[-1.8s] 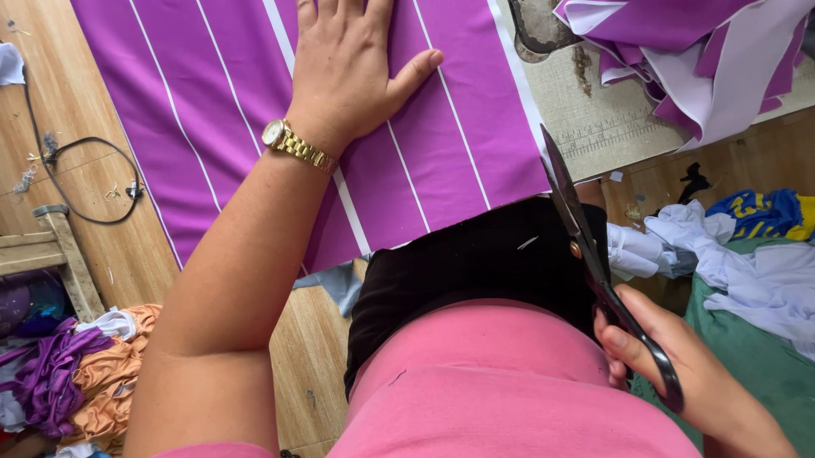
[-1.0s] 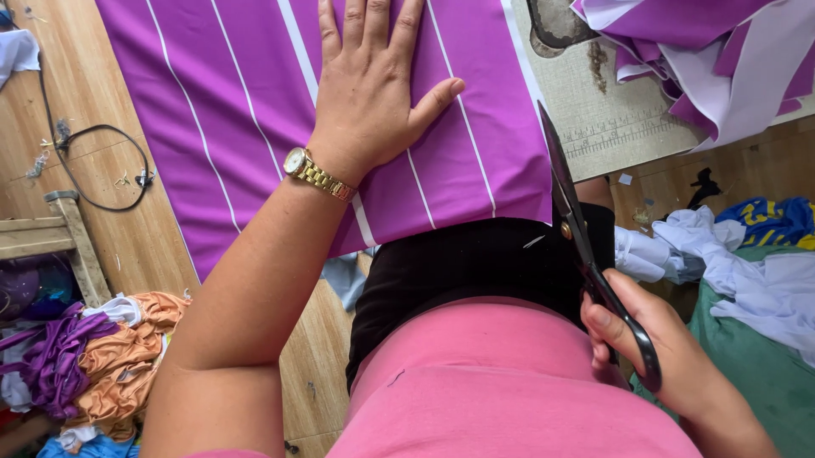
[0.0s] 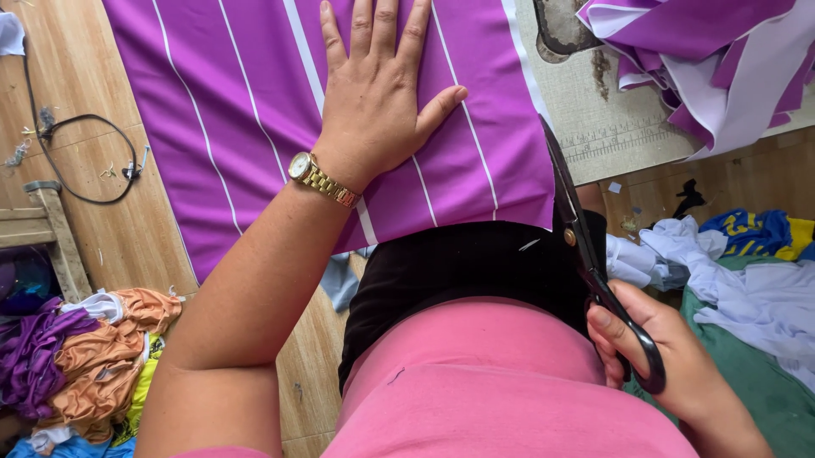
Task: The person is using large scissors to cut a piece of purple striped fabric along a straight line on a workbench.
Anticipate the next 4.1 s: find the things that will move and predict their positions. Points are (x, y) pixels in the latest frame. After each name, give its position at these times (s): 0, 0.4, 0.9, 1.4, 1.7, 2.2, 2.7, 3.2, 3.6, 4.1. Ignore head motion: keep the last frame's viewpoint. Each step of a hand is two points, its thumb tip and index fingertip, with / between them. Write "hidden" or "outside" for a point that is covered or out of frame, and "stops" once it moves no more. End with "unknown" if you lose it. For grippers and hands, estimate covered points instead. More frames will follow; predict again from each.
large black scissors: (579, 237) (571, 219) (572, 221) (568, 217) (565, 213) (561, 189) (560, 186) (567, 200) (571, 209) (567, 218)
purple fabric with white stripes: (344, 121) (341, 123) (339, 121) (334, 121) (330, 121) (326, 115) (324, 103) (321, 108) (321, 108) (317, 102)
left hand: (469, 89)/outside (473, 114)/(430, 13) (492, 166)/(438, 46) (497, 192)/(444, 68) (499, 195)/(443, 71) (502, 196)/(447, 82) (445, 86)/outside (461, 144)/(417, 17) (464, 151)/(422, 25) (464, 153)/(421, 27)
right hand: (591, 311)/(602, 335) (582, 293)/(590, 309) (581, 299)/(587, 313) (579, 295)/(583, 309) (570, 287)/(591, 314) (563, 264)/(586, 291) (563, 260)/(580, 281) (572, 274)/(596, 303) (574, 288)/(586, 301) (571, 296)/(590, 318)

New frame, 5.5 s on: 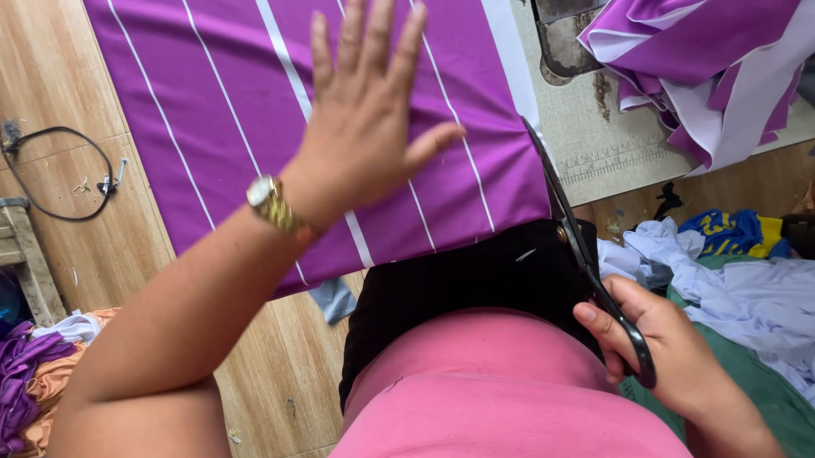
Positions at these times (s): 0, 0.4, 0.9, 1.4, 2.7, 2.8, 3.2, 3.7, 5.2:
large black scissors: (572, 234) (569, 231) (570, 228) (567, 233) (552, 223) (548, 215) (552, 220) (550, 213) (551, 202)
purple fabric with white stripes: (325, 132) (322, 125) (323, 127) (329, 130) (313, 121) (313, 120) (313, 124) (319, 128) (326, 135)
left hand: (469, 138)/(418, 13) (452, 114)/outside (470, 140)/(419, 13) (477, 163)/(429, 37) (444, 109)/outside (449, 114)/outside (458, 127)/(400, 4) (468, 146)/(414, 25) (492, 217)/(447, 94)
right hand: (580, 309)/(612, 334) (580, 306)/(582, 317) (581, 303)/(588, 316) (576, 307)/(593, 330) (562, 301)/(579, 314) (556, 293)/(574, 307) (560, 293)/(587, 319) (554, 289)/(583, 314) (555, 275)/(576, 298)

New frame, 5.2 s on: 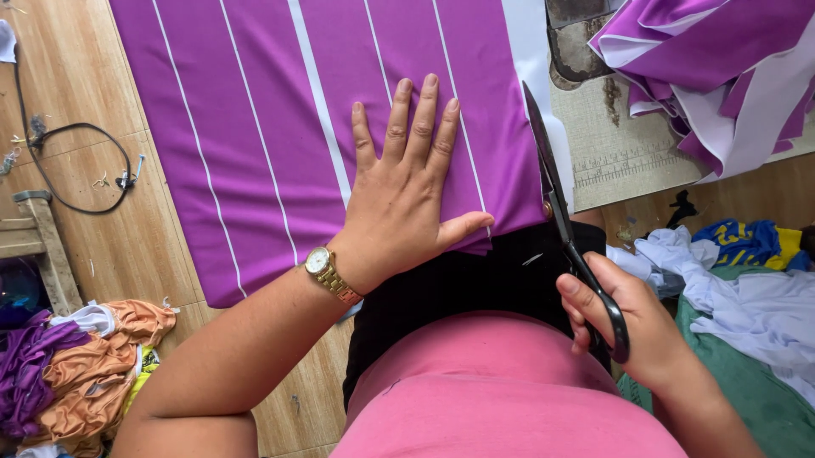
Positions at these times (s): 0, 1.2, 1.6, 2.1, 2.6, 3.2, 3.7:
large black scissors: (559, 209) (569, 224) (567, 221) (566, 211) (565, 204) (570, 200) (567, 182)
purple fabric with white stripes: (337, 137) (352, 132) (355, 135) (359, 142) (363, 147) (367, 163) (368, 169)
left hand: (500, 221)/(458, 99) (477, 153)/(436, 32) (481, 162)/(438, 41) (490, 188)/(452, 70) (497, 208)/(462, 89) (501, 230)/(464, 116) (502, 235)/(464, 127)
right hand: (561, 281)/(582, 305) (573, 296)/(582, 314) (568, 295)/(594, 320) (565, 282)/(583, 310) (567, 273)/(585, 301) (569, 271)/(593, 299) (566, 251)/(591, 280)

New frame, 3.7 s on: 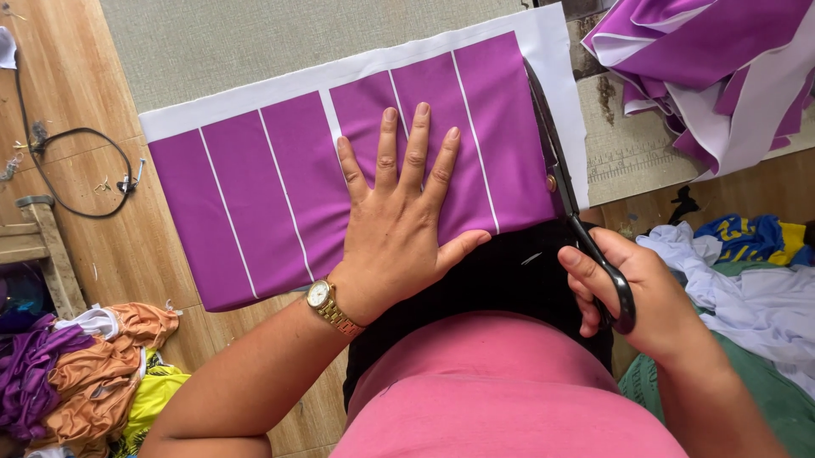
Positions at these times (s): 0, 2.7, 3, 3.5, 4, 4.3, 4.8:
large black scissors: (563, 183) (588, 244) (602, 266) (622, 295) (609, 268) (609, 258) (606, 266)
purple fabric with white stripes: (363, 173) hidden (346, 129) (341, 136) (343, 133) (344, 133) (346, 138)
right hand: (563, 253)/(588, 282) (610, 326)/(646, 338) (630, 347)/(656, 357) (646, 381)/(636, 380) (624, 350)/(638, 362) (625, 340)/(629, 350) (622, 346)/(642, 364)

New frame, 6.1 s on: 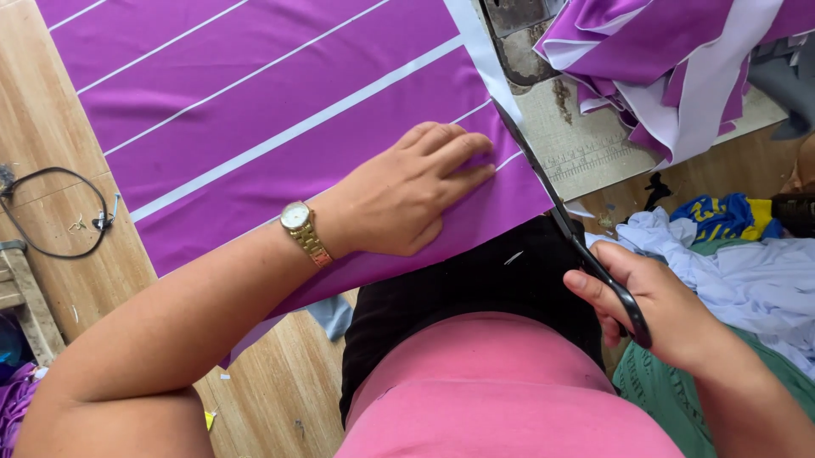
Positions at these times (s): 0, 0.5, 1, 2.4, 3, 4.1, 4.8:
large black scissors: (562, 214) (547, 200) (538, 182) (518, 140) (498, 99) (445, 2) (458, 8)
left hand: (448, 211)/(497, 166) (464, 236)/(501, 193) (467, 251)/(506, 207) (488, 264)/(532, 189) (490, 283)/(535, 207) (491, 300)/(538, 222) (486, 173)/(490, 88)
right hand: (570, 280)/(603, 299) (561, 274)/(588, 293) (551, 254)/(585, 276) (536, 195)/(559, 225) (511, 147)/(539, 187) (442, 37)/(482, 85) outside/(449, 54)

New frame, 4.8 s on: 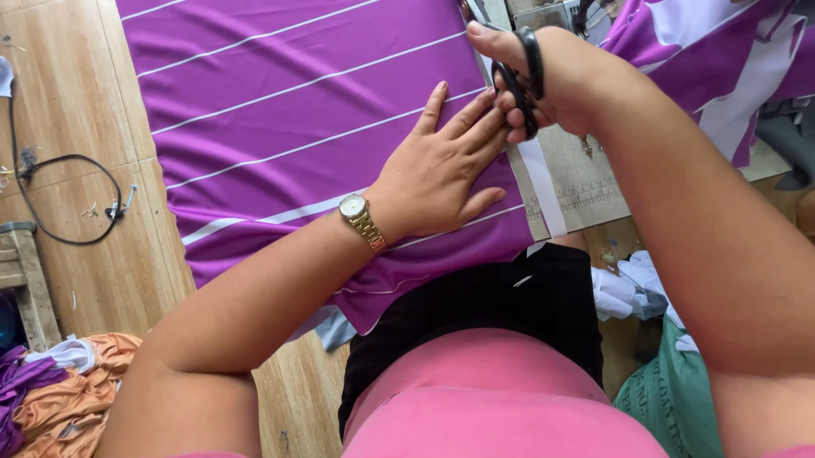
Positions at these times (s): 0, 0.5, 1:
large black scissors: (499, 48) (490, 34) (499, 24)
left hand: (510, 196)/(520, 120) (522, 227)/(537, 147) (524, 240)/(540, 159)
right hand: (467, 29)/(486, 87) (448, 1)/(474, 57) (483, 4)/(478, 24)

